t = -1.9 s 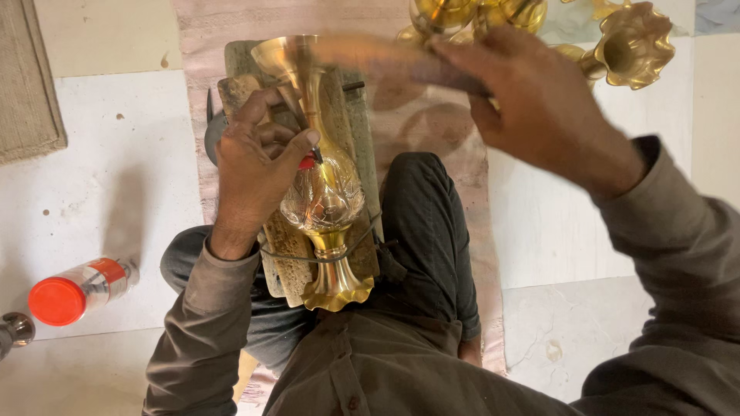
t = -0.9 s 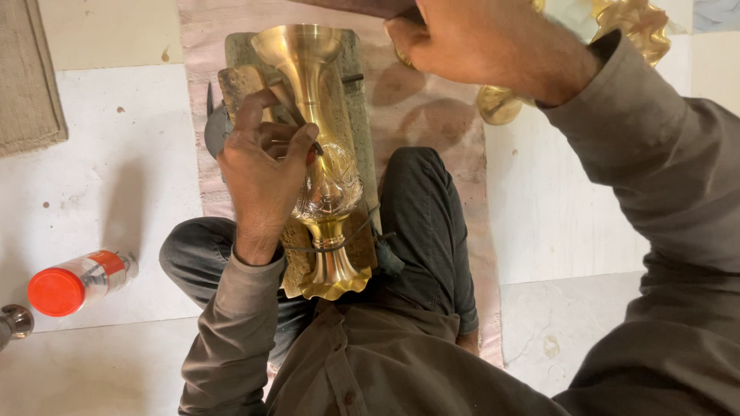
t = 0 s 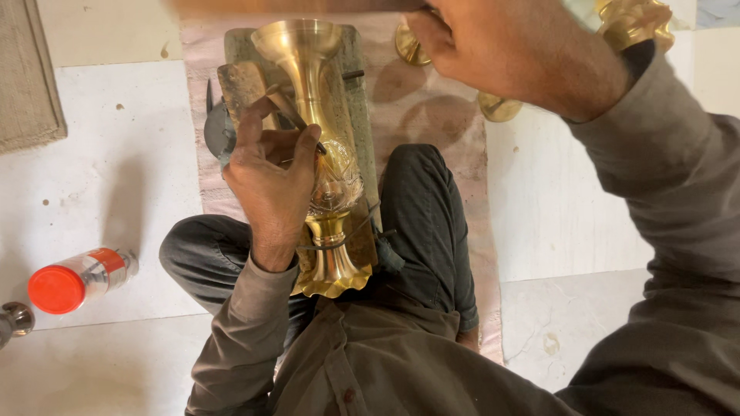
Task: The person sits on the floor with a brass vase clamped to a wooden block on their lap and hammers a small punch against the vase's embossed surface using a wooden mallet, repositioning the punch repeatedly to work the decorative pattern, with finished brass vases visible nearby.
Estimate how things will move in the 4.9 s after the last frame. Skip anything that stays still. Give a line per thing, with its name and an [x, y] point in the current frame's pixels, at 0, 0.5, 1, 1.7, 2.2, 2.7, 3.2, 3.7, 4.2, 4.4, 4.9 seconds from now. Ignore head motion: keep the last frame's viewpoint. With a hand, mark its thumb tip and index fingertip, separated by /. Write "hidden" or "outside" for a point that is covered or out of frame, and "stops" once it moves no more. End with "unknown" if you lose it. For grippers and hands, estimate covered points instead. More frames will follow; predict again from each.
flat wooden mallet: [335, 5] [379, 4] [418, 4] [393, 7] [411, 8] [365, 41] [390, 16] [395, 16] [361, 44] [399, 17] [426, 19]
left hand: [312, 129]/[277, 99] [316, 132]/[280, 105] [308, 127]/[275, 93] [312, 126]/[277, 95] [318, 133]/[280, 103] [317, 134]/[284, 104] [314, 131]/[280, 95] [315, 132]/[279, 98] [322, 136]/[288, 104] [324, 139]/[291, 106] [319, 135]/[285, 94]

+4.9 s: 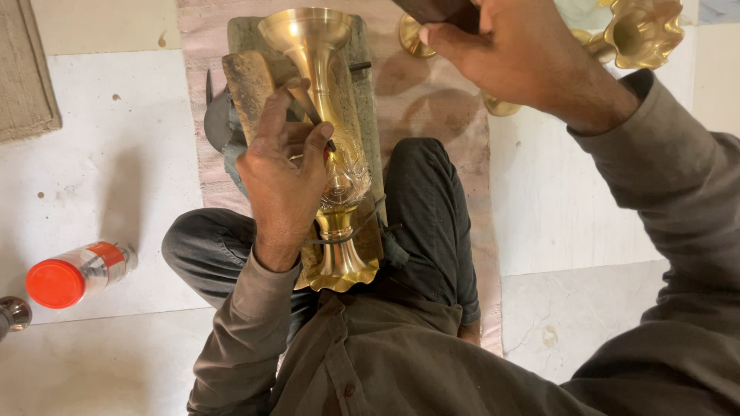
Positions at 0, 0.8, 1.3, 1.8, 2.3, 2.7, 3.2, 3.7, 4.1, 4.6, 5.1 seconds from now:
flat wooden mallet: [437, 9] [372, 33] [376, 39] [438, 17] [427, 20] [388, 51] [384, 53] [388, 60] [421, 33] [413, 172] [414, 186]
small metal punch: [311, 113] [316, 116] [318, 116] [319, 119] [321, 121] [323, 119] [326, 122] [331, 125] [335, 125] [239, 125] [292, 147]
left hand: [325, 127]/[292, 85] [328, 131]/[298, 96] [332, 133]/[303, 95] [331, 134]/[301, 94] [332, 136]/[302, 97] [334, 136]/[310, 96] [333, 141]/[312, 96] [338, 143]/[316, 101] [341, 148]/[326, 113] [260, 138]/[231, 101] [314, 155]/[304, 105]
right hand: [437, 37]/[435, 23] [449, 25]/[401, 8] [460, 35]/[411, 13] [456, 37]/[417, 14] [455, 40]/[410, 9] [456, 47]/[419, 21] [452, 53]/[426, 23] [451, 62]/[420, 40] [475, 69]/[453, 26] [421, 219]/[428, 172] [418, 240]/[432, 198]

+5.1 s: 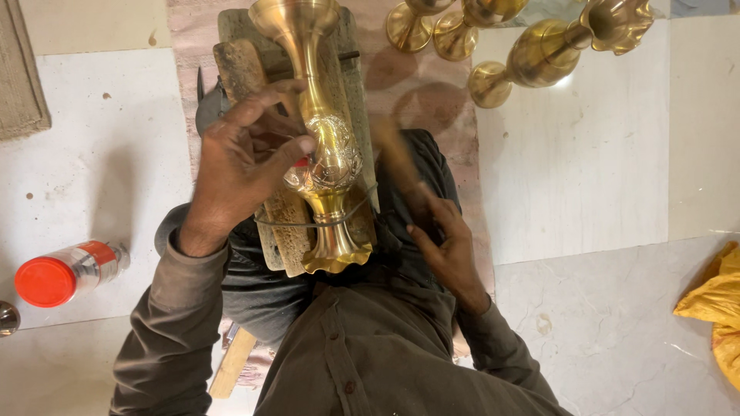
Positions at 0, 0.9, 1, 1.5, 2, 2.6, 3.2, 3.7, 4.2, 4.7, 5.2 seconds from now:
flat wooden mallet: [405, 176] [396, 204] [400, 206] [422, 209] [426, 222] [477, 222] [430, 208] [431, 206] [462, 209] [460, 210] [487, 202]
small metal punch: [283, 133] [386, 173] [385, 174] [385, 182] [385, 185] [387, 179] [386, 175] [388, 171] [387, 166] stops
left hand: [306, 141]/[295, 92] [362, 172]/[399, 163] [363, 176]/[400, 169] [361, 183]/[390, 179] [361, 181]/[379, 182] [367, 174]/[382, 178] [362, 175]/[381, 173] [366, 175]/[395, 169] [365, 177]/[396, 158] [368, 175]/[382, 164] [365, 171]/[386, 157]
right hand: [411, 229]/[423, 187] [402, 249]/[413, 208] [401, 250]/[413, 209] [407, 248]/[430, 207] [416, 239]/[454, 206] [430, 234]/[471, 203] [423, 230]/[455, 197] [424, 233]/[456, 202] [431, 220]/[452, 197] [428, 222]/[451, 193] [437, 220]/[471, 185]

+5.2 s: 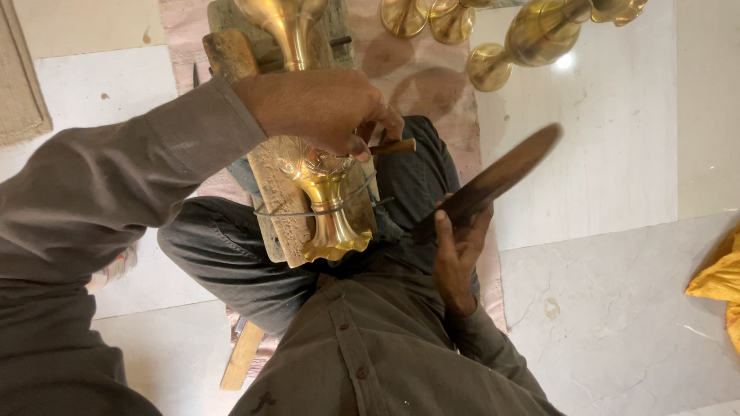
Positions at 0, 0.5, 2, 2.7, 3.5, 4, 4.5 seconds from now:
flat wooden mallet: [488, 185] [489, 178] [465, 166] [467, 162] [487, 136] [462, 130] [470, 118]
small metal punch: [385, 148] [385, 144] [384, 137] [384, 133] [381, 126] stops
left hand: [363, 159]/[384, 144] [364, 154]/[393, 131] [368, 151]/[397, 118] [367, 148]/[392, 113] [368, 142]/[399, 96] stops
right hand: [438, 205]/[471, 169] [440, 204]/[475, 168] [447, 195]/[464, 167] [443, 187]/[458, 155] [452, 183]/[476, 141] [458, 171]/[479, 124] [456, 165]/[474, 123]

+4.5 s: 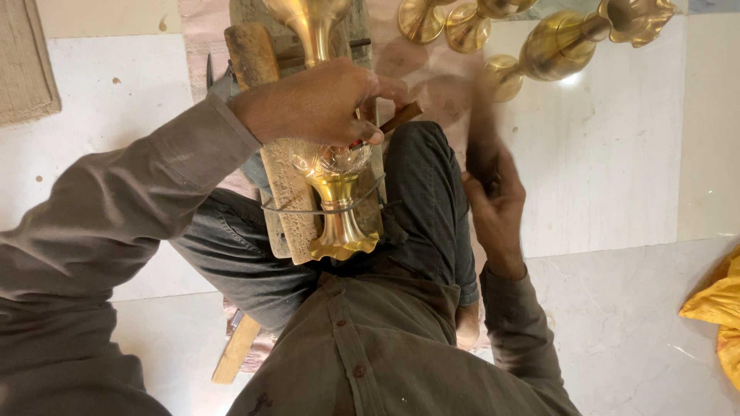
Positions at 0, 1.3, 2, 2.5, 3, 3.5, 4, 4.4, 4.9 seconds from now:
flat wooden mallet: [482, 127] [492, 96] [501, 87] [479, 82] [447, 94] [450, 85] [444, 77] [441, 69] [476, 57]
small metal punch: [391, 124] [388, 116] [387, 113] [384, 112] [382, 111] [378, 104] [375, 99] [368, 101] [360, 99]
left hand: [378, 141]/[408, 102] [379, 134]/[394, 101] [380, 130]/[399, 90] [378, 132]/[389, 96] [376, 127]/[393, 83] [365, 121]/[378, 85] [371, 119]/[378, 82] [365, 124]/[369, 90] [364, 120]/[362, 62]
right hand: [465, 173]/[485, 132] [464, 154]/[481, 105] [470, 146]/[488, 95] [466, 144]/[482, 98] [468, 138]/[478, 88] [470, 129]/[478, 78] [478, 114]/[481, 62] [475, 108]/[469, 60] [474, 110]/[481, 59]

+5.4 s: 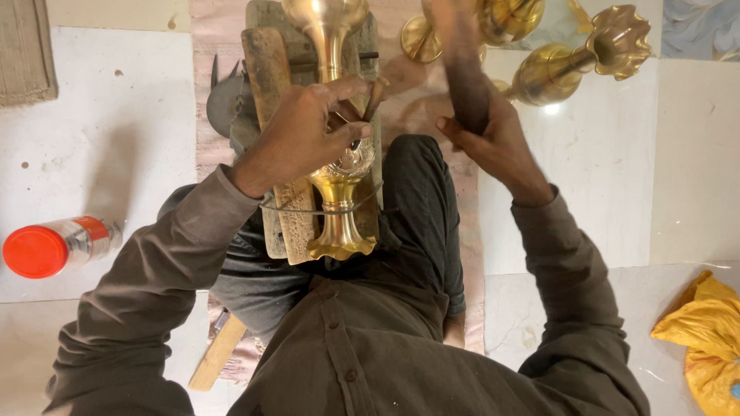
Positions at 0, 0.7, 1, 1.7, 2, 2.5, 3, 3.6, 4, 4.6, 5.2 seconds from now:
flat wooden mallet: [462, 64] [399, 67] [433, 46] [437, 38] [393, 64] [436, 43] [454, 34] [400, 58] [457, 30] [388, 56] [398, 45]
right hand: [442, 126]/[455, 94] [421, 101]/[429, 89] [429, 92]/[433, 67] [411, 90]/[423, 78] [422, 99]/[426, 61] [426, 94]/[431, 68] [427, 84]/[436, 68] [429, 92]/[433, 63] [429, 84]/[436, 66] [424, 87]/[431, 66] [422, 86]/[425, 57]

